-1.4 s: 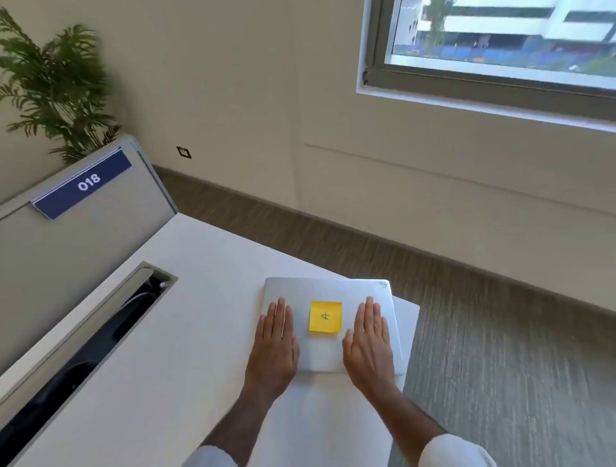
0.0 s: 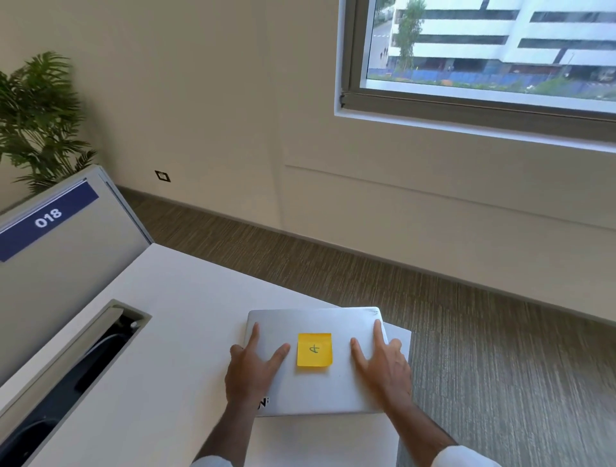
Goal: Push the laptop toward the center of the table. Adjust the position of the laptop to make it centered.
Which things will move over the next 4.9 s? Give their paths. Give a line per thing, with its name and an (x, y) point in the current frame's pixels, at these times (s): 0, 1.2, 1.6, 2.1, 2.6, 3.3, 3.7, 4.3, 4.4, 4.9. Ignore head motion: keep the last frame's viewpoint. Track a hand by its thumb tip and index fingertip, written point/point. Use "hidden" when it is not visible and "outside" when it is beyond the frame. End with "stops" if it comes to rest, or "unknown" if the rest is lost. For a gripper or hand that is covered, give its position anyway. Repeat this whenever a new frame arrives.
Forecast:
silver laptop with yellow sticky note: (316, 358) (284, 392) (245, 418) outside outside outside outside outside outside outside
left hand: (286, 343)/(253, 324) (246, 380)/(209, 352) (200, 415)/(156, 387) outside outside outside outside outside outside outside
right hand: (355, 340)/(380, 320) (333, 368)/(361, 339) (295, 387)/(324, 351) (223, 438)/(256, 389) outside/(189, 442) outside outside outside outside outside

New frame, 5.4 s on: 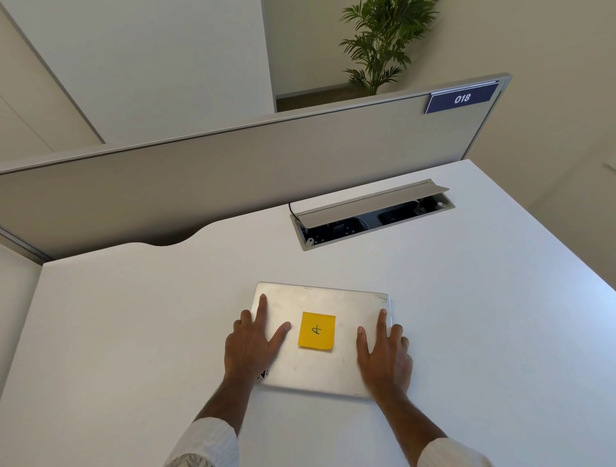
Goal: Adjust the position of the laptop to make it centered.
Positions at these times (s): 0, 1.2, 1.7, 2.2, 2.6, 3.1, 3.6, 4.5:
silver laptop with yellow sticky note: (318, 337) (318, 337) (317, 338) (317, 341) (319, 342) (319, 342) (308, 339) (302, 347)
left hand: (286, 323)/(259, 298) (290, 328)/(267, 303) (299, 320)/(268, 302) (304, 319)/(263, 299) (305, 321)/(260, 296) (302, 321)/(258, 296) (286, 323)/(237, 305) (278, 343)/(222, 330)
right hand: (362, 333)/(386, 316) (361, 333)/(385, 317) (358, 329)/(385, 314) (359, 331)/(386, 316) (361, 330)/(387, 315) (361, 325)/(387, 308) (347, 314)/(371, 291) (336, 312)/(353, 285)

